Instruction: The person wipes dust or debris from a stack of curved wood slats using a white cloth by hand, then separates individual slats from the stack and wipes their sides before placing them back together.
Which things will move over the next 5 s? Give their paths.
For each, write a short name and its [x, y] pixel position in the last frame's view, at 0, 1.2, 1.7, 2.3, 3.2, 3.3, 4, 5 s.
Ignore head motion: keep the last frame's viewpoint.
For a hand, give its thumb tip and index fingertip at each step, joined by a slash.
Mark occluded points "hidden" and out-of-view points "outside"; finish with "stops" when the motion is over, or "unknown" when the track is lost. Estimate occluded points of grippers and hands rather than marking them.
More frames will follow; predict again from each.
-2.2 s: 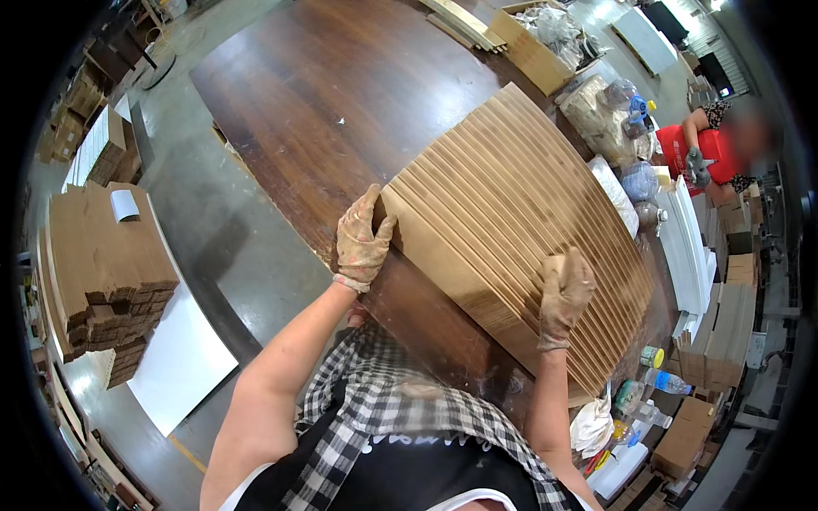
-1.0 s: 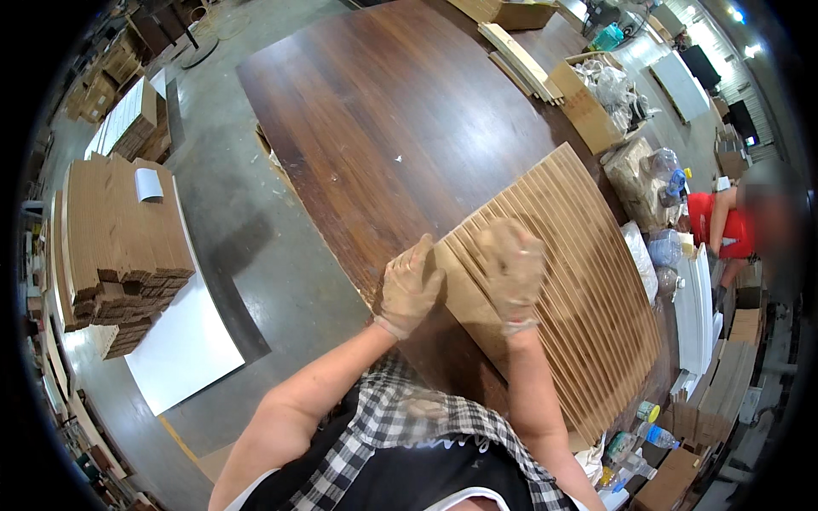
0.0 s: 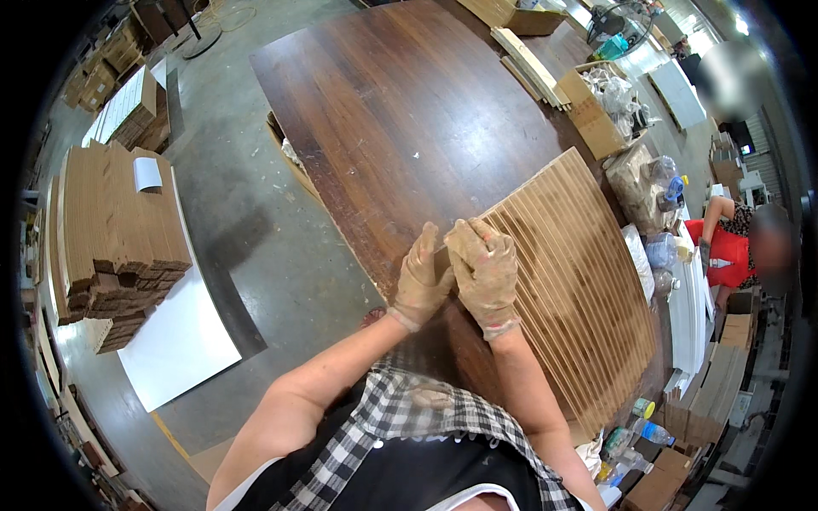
small tan sanding pad: [452, 243] [531, 332] [509, 301] hidden hidden hidden [575, 388] [595, 429]
left hand: [452, 268]/[430, 224] [438, 259]/[445, 223] [440, 250]/[448, 218] [423, 242]/[428, 214] [433, 248]/[436, 217] [433, 248]/[437, 218] [424, 244]/[430, 216] [450, 289]/[451, 264]
right hand: [466, 249]/[466, 227] [526, 338]/[543, 326] [496, 313]/[513, 296] [595, 443]/[600, 441] [597, 443]/[612, 434] [600, 442]/[615, 434] [571, 392]/[590, 379] [594, 434]/[607, 423]

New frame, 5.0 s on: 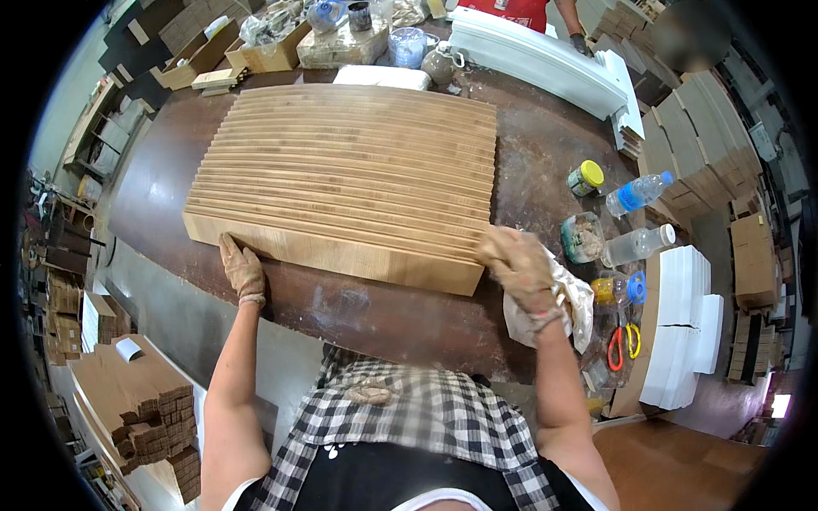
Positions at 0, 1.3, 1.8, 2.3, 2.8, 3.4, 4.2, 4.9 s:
white cloth: [562, 304] [562, 304] [562, 304] [562, 304] [562, 304] [562, 304] [491, 219] [341, 202]
small tan sanding pad: [487, 248] [452, 266] [393, 230] [402, 257] [479, 251] [593, 226] stops
left hand: [242, 248]/[222, 233] [243, 250]/[223, 235] [245, 250]/[223, 235] [244, 255]/[223, 238] [243, 258]/[220, 239] [245, 258]/[223, 239] [243, 248]/[200, 230] [221, 242]/[200, 208]
right hand: [494, 255]/[495, 228] [472, 270]/[462, 257] [403, 242]/[396, 222] [414, 265]/[410, 249] [494, 254]/[499, 238] [594, 225]/[614, 212] [492, 224]/[512, 198] [299, 224]/[305, 193]

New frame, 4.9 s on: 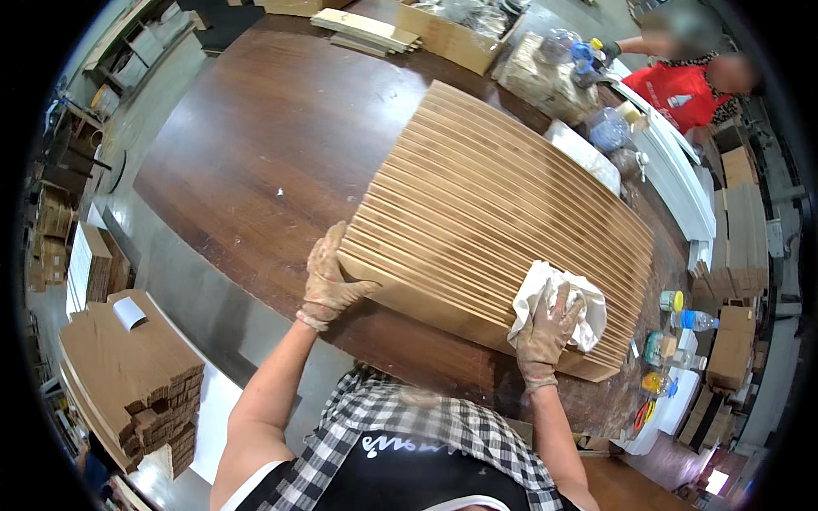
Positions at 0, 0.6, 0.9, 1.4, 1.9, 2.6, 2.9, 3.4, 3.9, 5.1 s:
white cloth: [559, 301] [545, 241] [614, 258] [486, 150] [600, 181] [554, 148] [658, 238] [600, 229] [330, 145] [571, 310]
left hand: [377, 287]/[341, 224] [368, 293]/[336, 235] [373, 300]/[341, 240] [363, 300]/[330, 243] [383, 296]/[349, 247] [372, 299]/[336, 244] [361, 292]/[346, 242] [378, 289]/[355, 234] [389, 277]/[366, 219] [366, 266]/[358, 232]
right hand: [505, 305]/[523, 277] [541, 264]/[540, 239] [603, 263]/[614, 245] [493, 169]/[494, 151] [580, 201]/[584, 173] [547, 165]/[545, 141] [657, 231]/[662, 224] [581, 257]/[585, 236] [356, 161]/[344, 128] [559, 341]/[558, 328]

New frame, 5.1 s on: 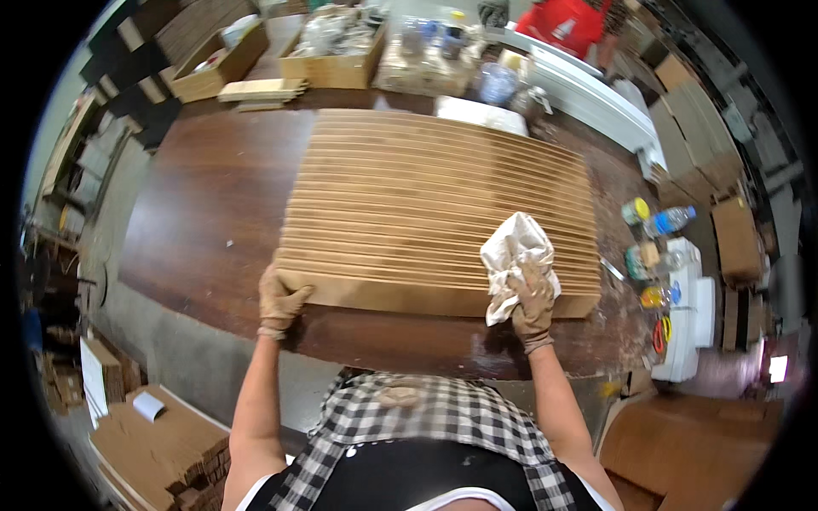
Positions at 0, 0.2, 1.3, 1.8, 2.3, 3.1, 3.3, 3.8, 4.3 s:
white cloth: [516, 259] [588, 268] [635, 292] stops
bundle of curved wood slats: [428, 278] [428, 278] [445, 281] [450, 310] [442, 331] stops
bundle of curved wood slats: [432, 234] [432, 234] [432, 234] [432, 234] [432, 234] [447, 253] [452, 277] [445, 268] [445, 268]
bundle of curved wood slats: [441, 143] [441, 143] [441, 143] [441, 143] [441, 143] [441, 143] [441, 143] [441, 143] [451, 166]
left hand: [312, 283]/[297, 257] [300, 287]/[284, 264] [393, 312]/[401, 244] [395, 317]/[409, 267] [402, 268]/[404, 204] [395, 256]/[410, 225] [397, 285]/[410, 248] [398, 218]/[414, 159] [421, 213]/[448, 148]
right hand: [517, 293]/[508, 280] [586, 296]/[582, 280] [519, 319]/[527, 256] [525, 338]/[512, 284] [522, 268]/[534, 210] [530, 283]/[520, 237] [530, 302]/[522, 254] [513, 181]/[528, 135] [501, 162]/[507, 157]

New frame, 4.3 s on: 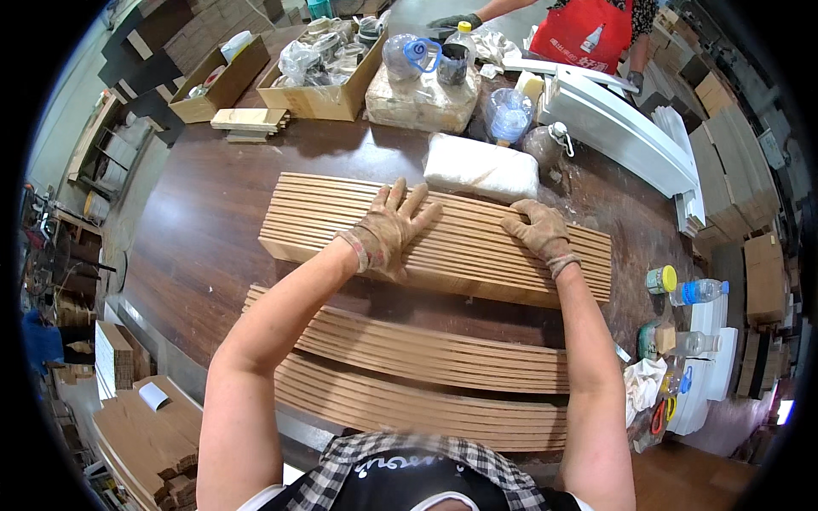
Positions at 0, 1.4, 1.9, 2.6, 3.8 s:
thin bundle of curved wood slats: [435, 264] [420, 283] [430, 313] stops
bundle of curved wood slats: [441, 224] [425, 232] [437, 235] [447, 246] [443, 234]
left hand: [401, 278]/[438, 203] [431, 290]/[433, 285] [398, 259]/[399, 248] [277, 173]/[284, 200] [293, 193]/[294, 202]
right hand: [504, 220]/[514, 210] [492, 256]/[505, 217] [499, 259]/[514, 220] [609, 248]/[588, 265] [611, 249]/[603, 256]

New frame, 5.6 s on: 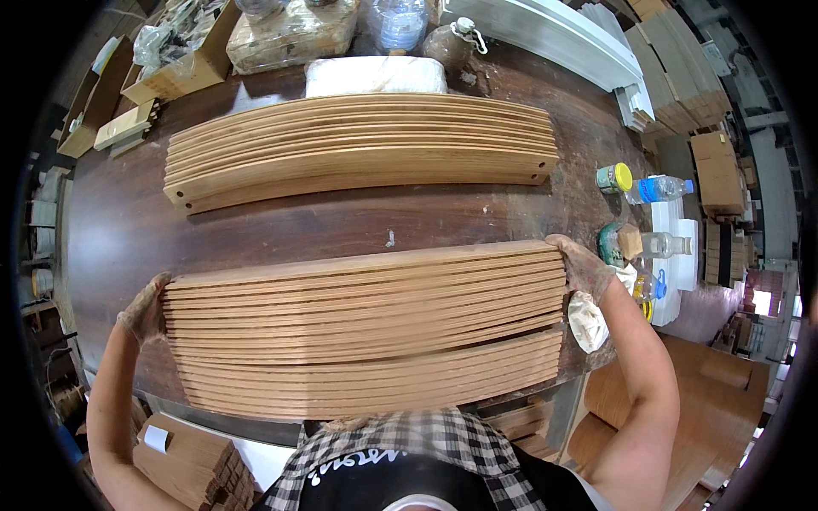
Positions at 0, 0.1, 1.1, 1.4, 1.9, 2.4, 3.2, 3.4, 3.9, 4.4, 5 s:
bundle of curved wood slats: [373, 387] [373, 387] [373, 387] [373, 387] [373, 387] [373, 387] [369, 374] [362, 378] [344, 335] [359, 340] [344, 326]
bundle of curved wood slats: [371, 317] [367, 313] [355, 248] [358, 256] [353, 253] [351, 223] stops
thin bundle of curved wood slats: [368, 272] [364, 269] [352, 221] [357, 245] [352, 247] hidden hidden hidden hidden hidden hidden
left hand: [165, 268]/[186, 284] [164, 267]/[182, 277] [157, 257]/[160, 241] [159, 261]/[164, 249] [177, 262]/[176, 244] [216, 274]/[164, 206] [176, 327]/[198, 338] [177, 336]/[194, 342] [153, 334]/[155, 305] [166, 317]/[177, 299] [147, 315]/[162, 277]
right hand: [553, 238]/[538, 244] [552, 233]/[538, 238] [572, 244]/[578, 218] [577, 242]/[571, 229] [566, 246]/[559, 228] [540, 243]/[575, 179] [550, 310]/[536, 326] [549, 310]/[532, 322] [589, 300]/[581, 278] [583, 259]/[561, 259] [584, 273]/[572, 252]

